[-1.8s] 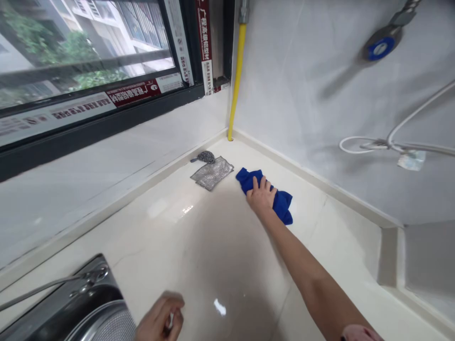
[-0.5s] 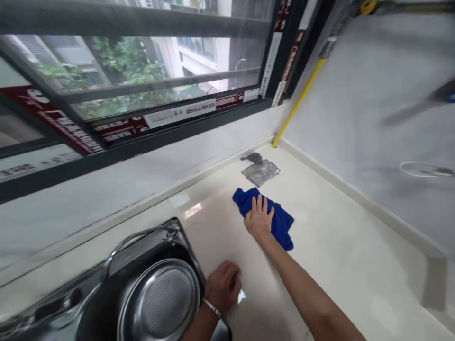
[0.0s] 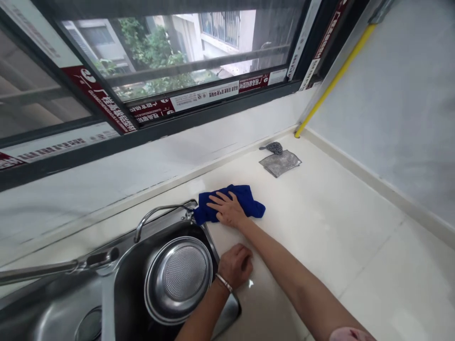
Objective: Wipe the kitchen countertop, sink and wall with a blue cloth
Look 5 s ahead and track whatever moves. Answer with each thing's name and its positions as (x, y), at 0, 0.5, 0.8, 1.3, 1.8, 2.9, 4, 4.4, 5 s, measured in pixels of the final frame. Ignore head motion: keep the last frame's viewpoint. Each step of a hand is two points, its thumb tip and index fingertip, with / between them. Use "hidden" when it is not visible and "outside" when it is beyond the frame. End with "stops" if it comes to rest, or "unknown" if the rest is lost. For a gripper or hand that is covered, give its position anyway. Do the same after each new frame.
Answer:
blue cloth: (229, 203) (251, 237) (275, 269) (300, 322) (256, 249) (269, 302) (328, 322) (299, 334) outside
left hand: (246, 262)/(252, 258) (249, 281)/(255, 279) (238, 325)/(246, 326) outside outside (262, 330)/(261, 304) (310, 326)/(330, 318) (281, 340)/(303, 334) outside
right hand: (218, 213)/(207, 204) (247, 248)/(230, 243) (271, 286)/(250, 273) outside/(271, 312) (247, 260)/(234, 238) (251, 327)/(247, 295) (319, 338)/(316, 309) outside/(290, 324) outside

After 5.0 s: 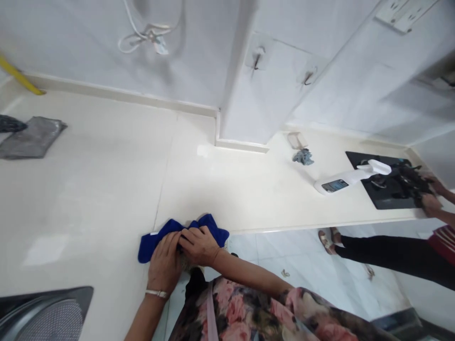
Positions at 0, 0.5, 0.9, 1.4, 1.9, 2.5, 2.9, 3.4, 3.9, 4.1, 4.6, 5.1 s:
blue cloth: (183, 236) (234, 228) (260, 225) (285, 221) (303, 219) (304, 218) (288, 219) (245, 225) (204, 230) (191, 234) (189, 237) (161, 202)
left hand: (175, 250)/(180, 234) (230, 238)/(232, 227) (255, 230)/(260, 223) (279, 225)/(284, 222) (301, 221)/(303, 221) (305, 220)/(307, 221) (284, 222)/(289, 219) (240, 234)/(247, 225) (197, 237)/(204, 227) (183, 241)/(189, 229) (181, 228)/(184, 214) (140, 226)/(143, 209)
right hand: (180, 249)/(178, 240) (233, 241)/(230, 231) (264, 236)/(259, 225) (290, 232)/(284, 222) (308, 230)/(304, 220) (313, 227)/(310, 217) (295, 228)/(292, 218) (251, 236)/(247, 225) (207, 240)/(202, 229) (193, 243)/(188, 232) (187, 229)/(176, 221) (175, 214)/(161, 204)

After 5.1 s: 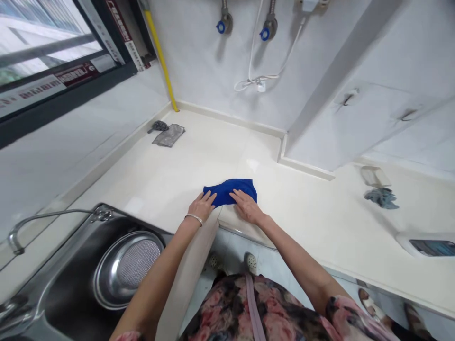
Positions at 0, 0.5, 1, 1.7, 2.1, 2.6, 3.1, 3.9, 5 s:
blue cloth: (230, 191) (220, 211) (207, 237) (201, 266) (186, 309) outside outside outside outside
left hand: (213, 204)/(216, 193) (205, 224)/(211, 218) (195, 267)/(201, 256) (198, 305)/(201, 287) outside/(183, 336) outside outside outside unknown
right hand: (237, 204)/(229, 193) (225, 219)/(220, 216) (215, 246)/(209, 246) (209, 270)/(202, 273) (196, 313)/(187, 318) outside outside outside outside

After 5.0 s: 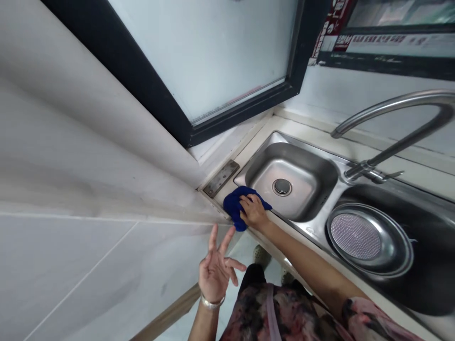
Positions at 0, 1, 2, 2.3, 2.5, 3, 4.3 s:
blue cloth: (243, 206) (272, 233) (269, 232) (266, 229) stops
gray rectangular sharpening stone: (221, 178) (221, 178) (221, 178) (221, 178) (218, 177) (218, 177) (237, 177)
left hand: (211, 251)/(213, 227) (217, 294)/(195, 271) (243, 194)/(243, 182) (228, 175)/(223, 168) (229, 173)/(222, 165) (229, 179)/(221, 170) (247, 177)/(242, 167)
right hand: (242, 211)/(239, 203) (271, 246)/(264, 235) stops

